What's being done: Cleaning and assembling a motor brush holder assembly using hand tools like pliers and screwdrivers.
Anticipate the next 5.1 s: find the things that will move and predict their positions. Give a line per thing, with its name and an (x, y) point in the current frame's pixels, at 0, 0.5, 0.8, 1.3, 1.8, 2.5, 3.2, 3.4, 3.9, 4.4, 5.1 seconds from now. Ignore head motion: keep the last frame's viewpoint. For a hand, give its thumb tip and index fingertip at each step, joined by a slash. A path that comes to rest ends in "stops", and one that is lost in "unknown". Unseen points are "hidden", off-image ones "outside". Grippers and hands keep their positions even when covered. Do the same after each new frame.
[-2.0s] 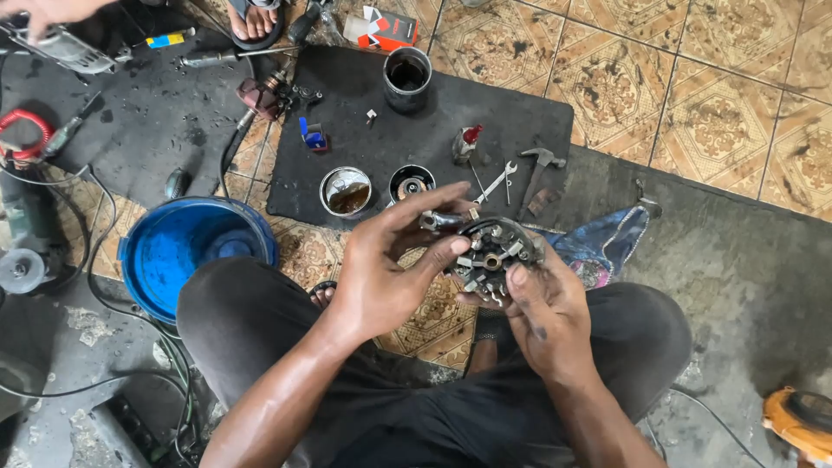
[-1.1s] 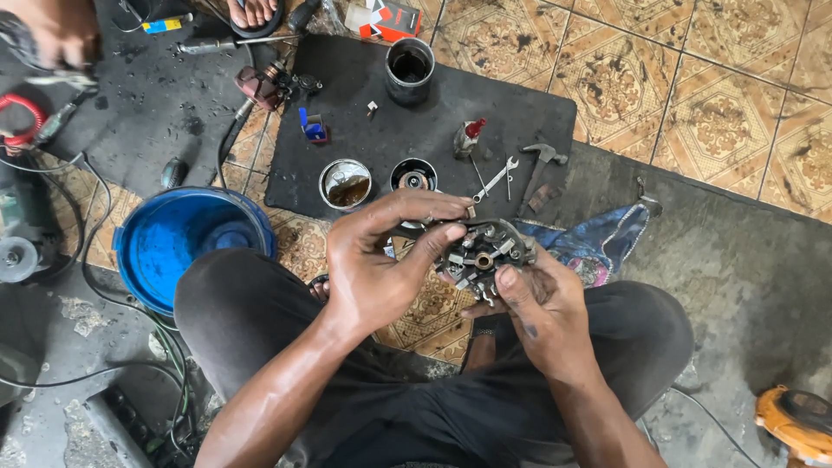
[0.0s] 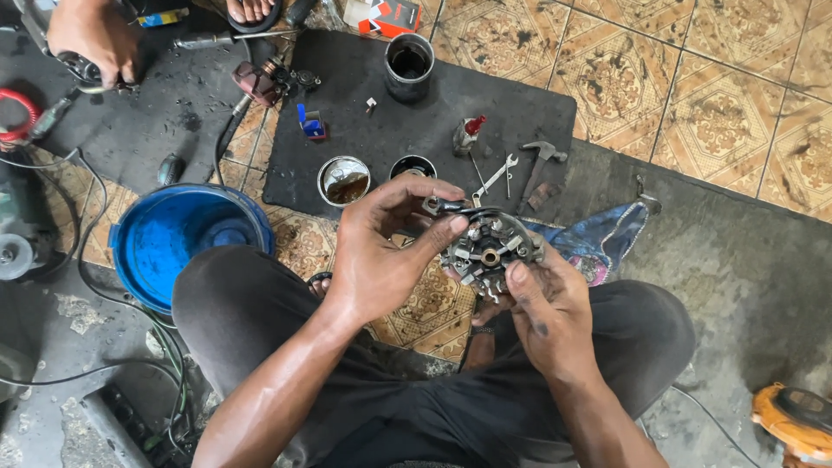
left hand: (461, 229)/(457, 205) (462, 232)/(457, 205) (464, 236)/(461, 207) (466, 236)/(461, 209) (466, 238)/(458, 211) (466, 238)/(460, 209) (467, 236)/(462, 209) (468, 236)/(460, 209) (462, 228)/(457, 202) (464, 229)/(455, 195) (481, 282)/(509, 268)
right hand: (513, 267)/(494, 229) (540, 254)/(497, 227) (538, 255)/(498, 224) (541, 257)/(501, 224) (544, 259)/(505, 226) (543, 256)/(504, 223) (546, 253)/(502, 221) (547, 254)/(503, 222) (553, 257)/(501, 225) (556, 239)/(496, 229) (552, 241)/(512, 236)

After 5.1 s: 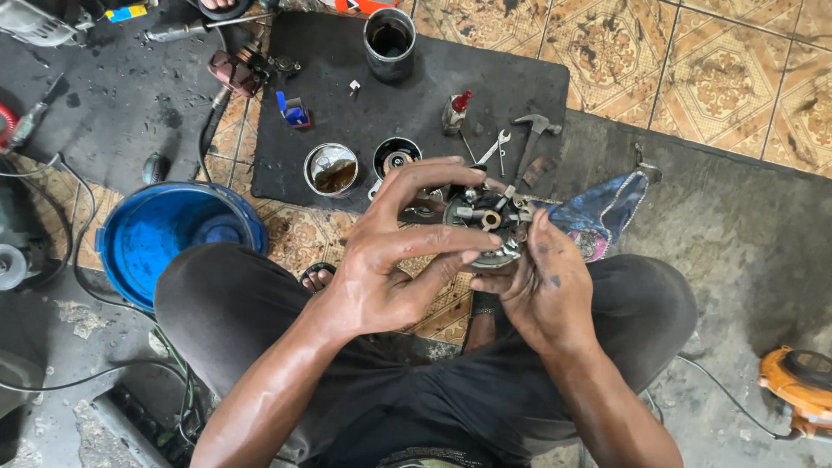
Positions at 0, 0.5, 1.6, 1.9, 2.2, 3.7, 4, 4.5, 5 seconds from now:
round metal brush holder assembly: (487, 225) (504, 232) (509, 240) (509, 240) (510, 242) (505, 244) (502, 246) (502, 240) (494, 226)
left hand: (468, 264)/(494, 248) (471, 267)/(480, 216) (474, 296)/(483, 248) (467, 292)/(485, 252) (490, 313)/(494, 250) (484, 280)/(496, 249) (487, 283)/(489, 240) (494, 287)/(491, 249) (490, 277)/(485, 260)
right hand: (544, 218)/(503, 215) (546, 250)/(526, 175) (542, 280)/(549, 190) (541, 283)/(549, 190) (543, 285)/(548, 194) (532, 288)/(542, 198) (528, 290)/(539, 199) (528, 285)/(536, 194) (508, 290)/(533, 181)

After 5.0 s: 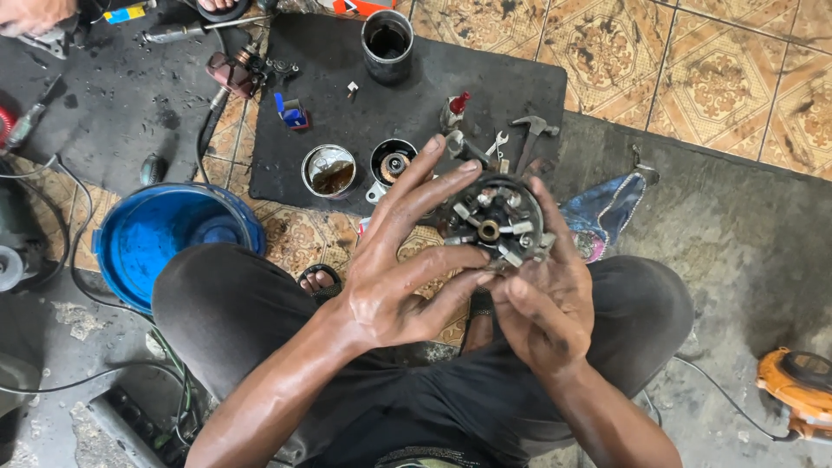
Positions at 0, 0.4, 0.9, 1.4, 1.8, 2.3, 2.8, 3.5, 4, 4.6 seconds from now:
left hand: (489, 277)/(484, 260) (467, 259)/(460, 244) (461, 248)/(457, 235) (461, 251)/(460, 240) (457, 248)/(454, 233) (457, 250)/(456, 240) (440, 232)/(444, 193) (444, 229)/(452, 211) (442, 218)/(452, 206) (444, 215)/(443, 206)
right hand: (508, 291)/(533, 181) (485, 272)/(510, 183) (463, 277)/(502, 184) (467, 282)/(502, 198) (470, 279)/(499, 198) (471, 282)/(496, 197) (486, 282)/(524, 195) (492, 278)/(524, 191) (490, 272)/(519, 192) (505, 257)/(514, 190)

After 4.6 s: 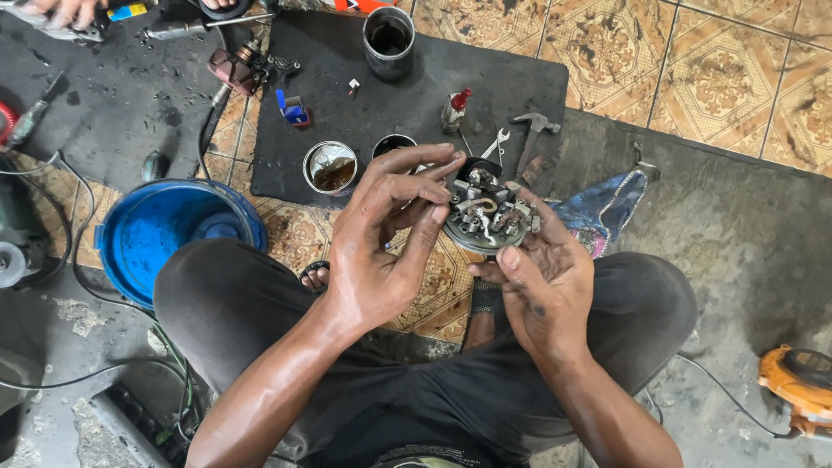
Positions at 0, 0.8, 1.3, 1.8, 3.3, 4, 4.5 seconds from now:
round metal brush holder assembly: (487, 211) (485, 210) (482, 209) (479, 208) (450, 216) stops
left hand: (445, 212)/(444, 203) (443, 214)/(446, 204) (440, 214)/(445, 203) (439, 214)/(443, 201) (414, 174)/(450, 177) stops
right hand: (506, 255)/(515, 187) (504, 251)/(512, 188) (503, 249)/(508, 185) (497, 251)/(512, 186) (465, 258)/(477, 203) stops

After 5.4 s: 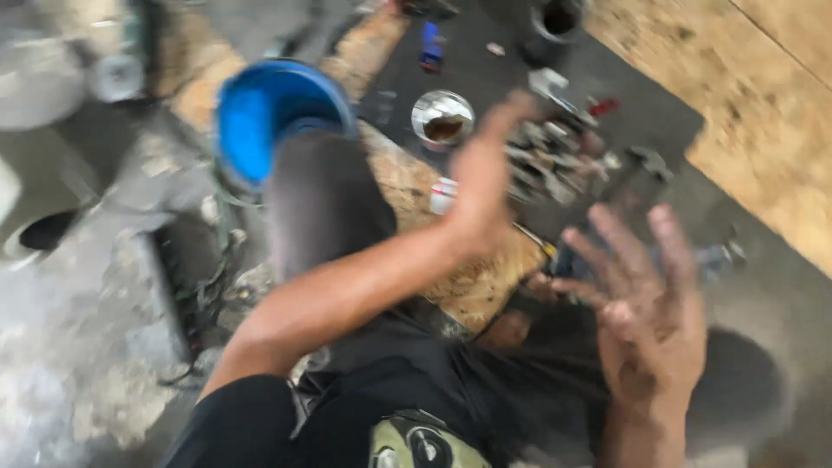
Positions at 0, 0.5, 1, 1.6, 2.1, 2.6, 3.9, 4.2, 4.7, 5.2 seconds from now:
round metal brush holder assembly: (549, 161) (442, 128) (432, 127) (483, 132) (468, 222) (451, 207) (503, 204) (503, 189) (520, 171) (517, 166)
blue patterned cloth: (611, 266) (611, 266) (665, 335) (716, 372) (650, 263) stops
left hand: (515, 105)/(539, 113) (447, 111)/(468, 90) (437, 114)/(451, 97) (479, 91)/(513, 92) (437, 188)/(466, 190) (415, 226)/(420, 201) (470, 184)/(498, 177) (476, 167)/(504, 158) (501, 162)/(524, 157) (486, 159)/(523, 146)
right hand: (611, 316)/(659, 215) (745, 399)/(802, 413) (697, 374)/(708, 371) (704, 409)/(730, 404) (753, 274)/(781, 227) (528, 218)/(498, 155) (520, 222)/(493, 173) (522, 214)/(507, 172) (540, 197)/(537, 153) (545, 198)/(543, 145)

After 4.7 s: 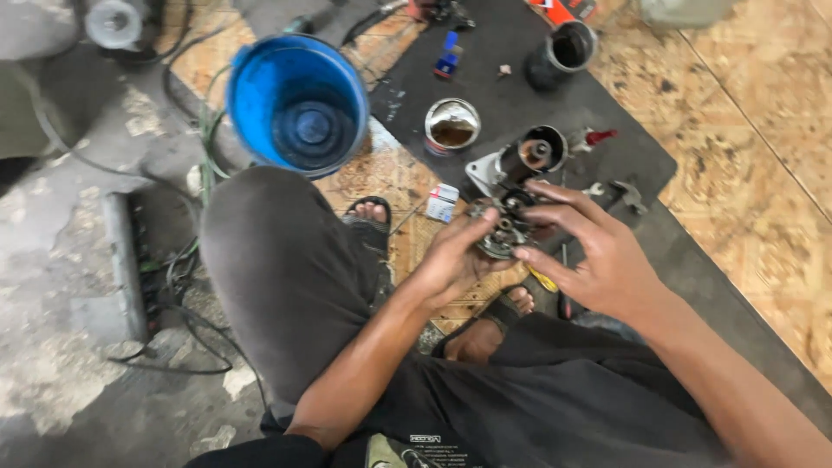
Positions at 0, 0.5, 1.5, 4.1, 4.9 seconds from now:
round metal brush holder assembly: (507, 227) (507, 226) (490, 214) (445, 269) (559, 290)
black-handled scissors: hidden hidden hidden outside (696, 352)
left hand: (489, 214)/(509, 210) (477, 211)/(513, 204) (454, 189)/(524, 208) (414, 253)/(460, 244) (555, 244)/(604, 254)
right hand: (524, 261)/(528, 219) (530, 264)/(537, 215) (590, 231)/(612, 210) outside (662, 355)/(686, 343)

